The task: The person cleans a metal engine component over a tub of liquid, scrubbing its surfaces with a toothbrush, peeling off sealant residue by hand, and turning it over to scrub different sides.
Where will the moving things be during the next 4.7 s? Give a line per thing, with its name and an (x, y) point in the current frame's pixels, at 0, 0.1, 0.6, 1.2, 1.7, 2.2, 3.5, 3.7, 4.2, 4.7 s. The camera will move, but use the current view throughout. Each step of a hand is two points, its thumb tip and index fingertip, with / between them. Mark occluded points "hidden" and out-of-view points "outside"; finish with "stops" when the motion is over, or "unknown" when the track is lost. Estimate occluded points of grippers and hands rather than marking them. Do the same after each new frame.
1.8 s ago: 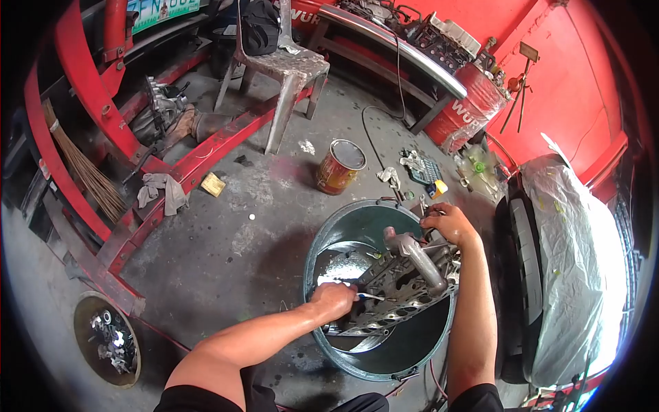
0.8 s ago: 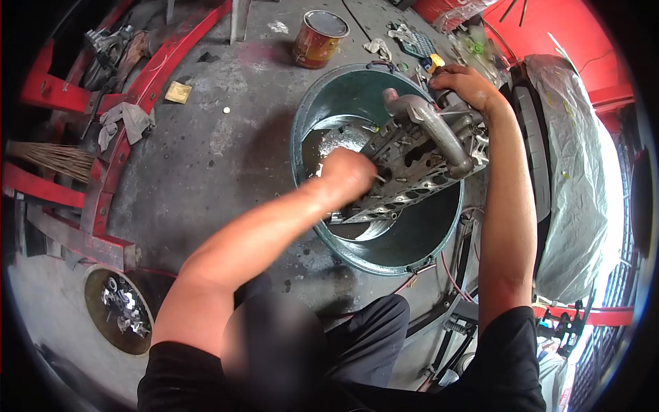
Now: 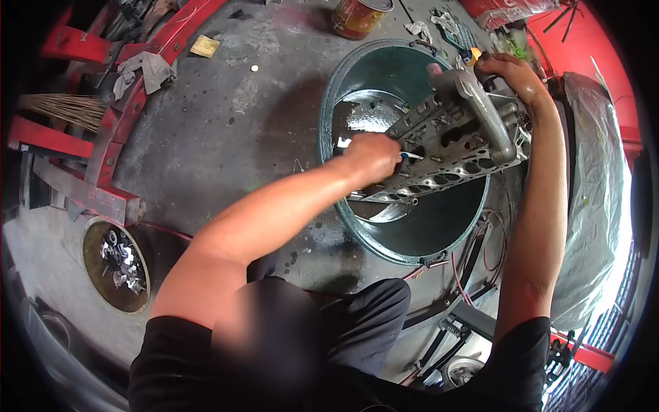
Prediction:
metal engine cylinder head: (451, 142) (447, 143) (450, 143) (452, 145) (452, 153) (457, 164) (443, 164) (444, 160) (457, 159) (463, 166)
blue and white toothbrush: (407, 156) (404, 147) (398, 151) (404, 154) (405, 156) (404, 164) (394, 159) (393, 155) (409, 159) (374, 149)
left hand: (395, 157)/(385, 155) (392, 152)/(380, 150) (387, 155)/(379, 152) (385, 152)/(383, 151) (392, 151)/(387, 152) (385, 162)/(383, 156) (384, 143)/(380, 145) (384, 141)/(378, 140) (384, 153)/(384, 151) (360, 149)/(360, 146)
right hand: (483, 68)/(483, 61) (485, 68)/(488, 60) (486, 69)/(485, 62) (490, 60)/(487, 63) (497, 71)/(489, 66) (495, 84)/(496, 77) (509, 114)/(530, 111) (507, 106)/(529, 101) (505, 107)/(520, 85) (509, 118)/(525, 95)

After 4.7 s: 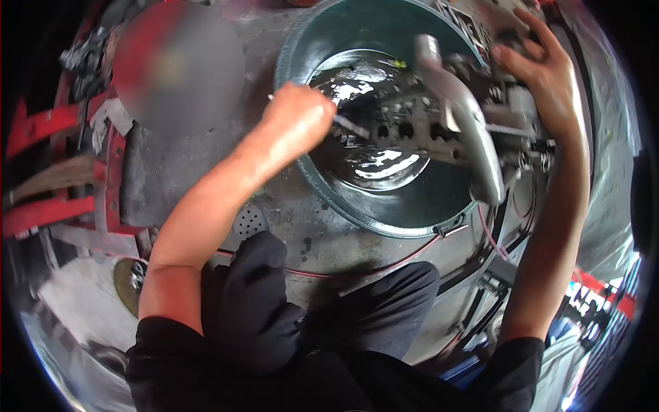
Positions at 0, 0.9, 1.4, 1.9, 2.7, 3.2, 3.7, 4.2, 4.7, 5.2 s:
metal engine cylinder head: (453, 122) (467, 92) (447, 77) (457, 75) (462, 71) (464, 82) (473, 91) (463, 126) (458, 118) (454, 125)
blue and white toothbrush: (345, 123) (391, 171) (372, 115) (417, 74) (425, 77) (401, 86) (426, 108) (394, 129) (400, 128) (407, 127)
left hand: (329, 127)/(329, 124) (365, 172)/(367, 170) (340, 119)/(343, 114) (384, 85)/(380, 81) (390, 83)/(391, 76) (375, 89)/(371, 84) (396, 105)/(392, 103) (372, 129)/(363, 124) (413, 145)/(407, 144) (380, 118)/(374, 118)
right hand: (497, 48)/(514, 15) (482, 12)/outside outside outside outside outside outside (507, 43)/(522, 33) (502, 41)/(519, 29) (507, 47)/(523, 37)

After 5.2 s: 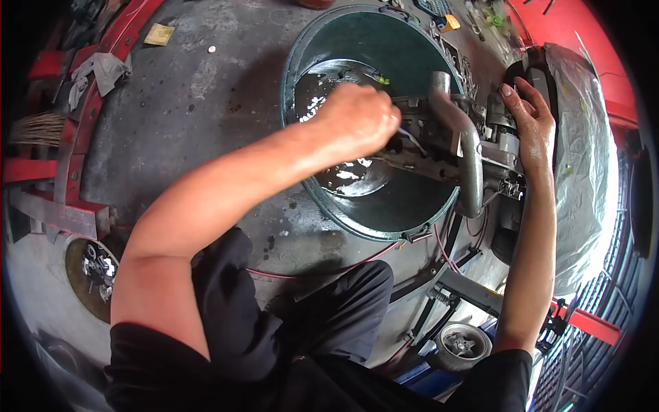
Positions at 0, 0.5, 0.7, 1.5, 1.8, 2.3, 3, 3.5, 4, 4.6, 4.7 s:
blue and white toothbrush: (408, 136) (413, 138) (415, 146) (419, 146) (418, 152) (409, 134) (414, 136) (417, 138) (403, 139) (405, 103) (398, 112)
left hand: (386, 124)/(379, 123) (384, 129)/(387, 128) (389, 145)/(389, 141) (394, 130)/(388, 131) (394, 147)/(397, 142) (396, 136)/(387, 126) (385, 141)/(389, 135) (397, 136)/(391, 132) (381, 137)/(375, 134) (387, 108)/(377, 104) (376, 115)/(364, 111)
right hand: (503, 88)/(515, 81) (512, 80)/(514, 78) (524, 83)/(517, 83) (531, 88)/(515, 86) (536, 90)/(515, 88) (534, 94)/(519, 93) (534, 100)/(522, 102) (523, 89)/(514, 92) (527, 94)/(518, 101) (532, 87)/(521, 94) (535, 91)/(521, 98)

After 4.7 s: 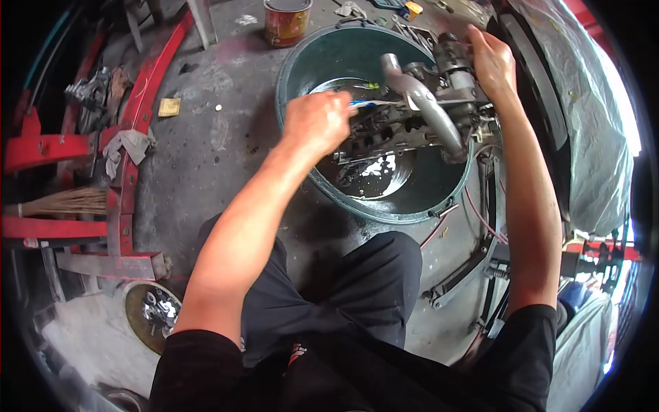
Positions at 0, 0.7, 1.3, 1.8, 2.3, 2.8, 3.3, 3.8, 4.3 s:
metal engine cylinder head: (417, 113) (426, 108) (439, 115) (446, 117) (437, 113) (440, 117) (431, 116) (425, 114) (423, 107)
blue and white toothbrush: (366, 103) (393, 123) (390, 124) (389, 127) (388, 127) (387, 126) (387, 125) (390, 116) (398, 122)
left hand: (349, 112)/(340, 112) (373, 130)/(367, 126) (376, 131)/(368, 129) (377, 133)/(366, 130) (375, 132)/(365, 130) (376, 130)/(366, 128) (375, 132)/(367, 128) (371, 124)/(361, 119) (382, 129)/(376, 127)
right hand: (469, 28)/(468, 41) (472, 29)/(473, 45) (479, 179)/(470, 173) (465, 174)/(465, 164) (461, 166)/(460, 144) (448, 183)/(456, 157) (454, 163)/(445, 150) (519, 78)/(519, 72) (466, 38)/(475, 46)

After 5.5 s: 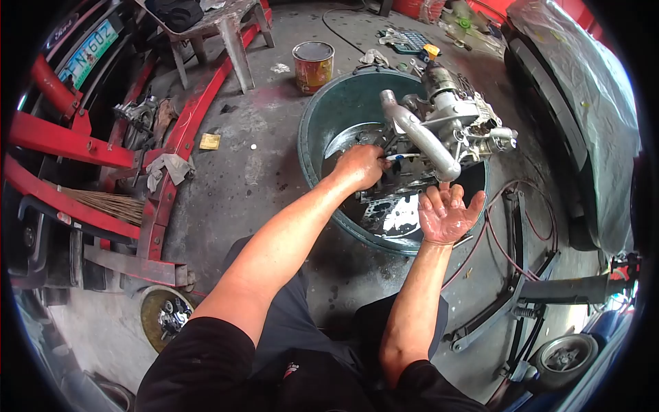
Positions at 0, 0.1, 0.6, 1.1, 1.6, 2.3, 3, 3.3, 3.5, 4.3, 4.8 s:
metal engine cylinder head: (430, 136) (431, 137) (430, 137) (435, 144) (440, 136) (425, 144) (415, 145) (414, 144) (412, 146) (427, 132) (431, 129)
blue and white toothbrush: (397, 157) (396, 157) (396, 156) (398, 157) (394, 158) (398, 153) (394, 151) (395, 151) (382, 157) (388, 156) (403, 161)
left hand: (387, 161)/(379, 161) (388, 161)/(379, 161) (388, 161)/(379, 160) (389, 163)/(381, 161) (388, 165)/(381, 162) (385, 164)/(378, 159) (380, 159)/(373, 157) (376, 159)/(369, 157) (367, 164)/(363, 164) (372, 162)/(370, 164) (381, 172)/(376, 172)
right hand: (485, 192)/(458, 203) (480, 191)/(458, 200) (460, 197)/(447, 185) (466, 194)/(457, 178) (453, 181)/(447, 182) (451, 74)/(469, 63) (427, 85)/(449, 71) stops

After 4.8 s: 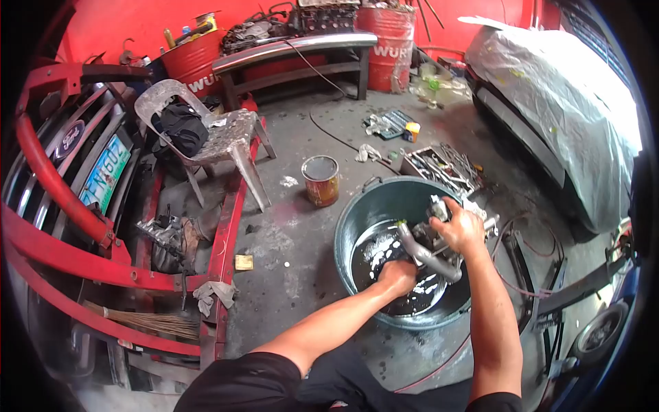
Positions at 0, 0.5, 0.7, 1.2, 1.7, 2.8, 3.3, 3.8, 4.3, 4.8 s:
metal engine cylinder head: (438, 247) (431, 253) (427, 254) (425, 253) (432, 250) (463, 241) (457, 244) (449, 240) (453, 242) (483, 250)
blue and white toothbrush: (420, 267) (406, 264) (404, 265) (398, 265) (411, 263) hidden hidden hidden hidden hidden
left hand: (407, 280)/(402, 279) (395, 274)/(394, 273) (399, 275)/(399, 270) (398, 271)/(392, 273) (403, 271)/(399, 270) (412, 272)/(402, 270) (409, 267)/(398, 261) (395, 260)/(386, 254) (395, 259)/(386, 245) (397, 265)/(392, 250)
right hand: (435, 223)/(448, 201) (432, 220)/(446, 198) (430, 218)/(445, 196) (431, 209)/(444, 194) (433, 207)/(446, 195) (434, 207)/(446, 194) (434, 203)/(445, 188) (421, 193)/(431, 179) (426, 201)/(435, 186) (462, 219)/(462, 203)

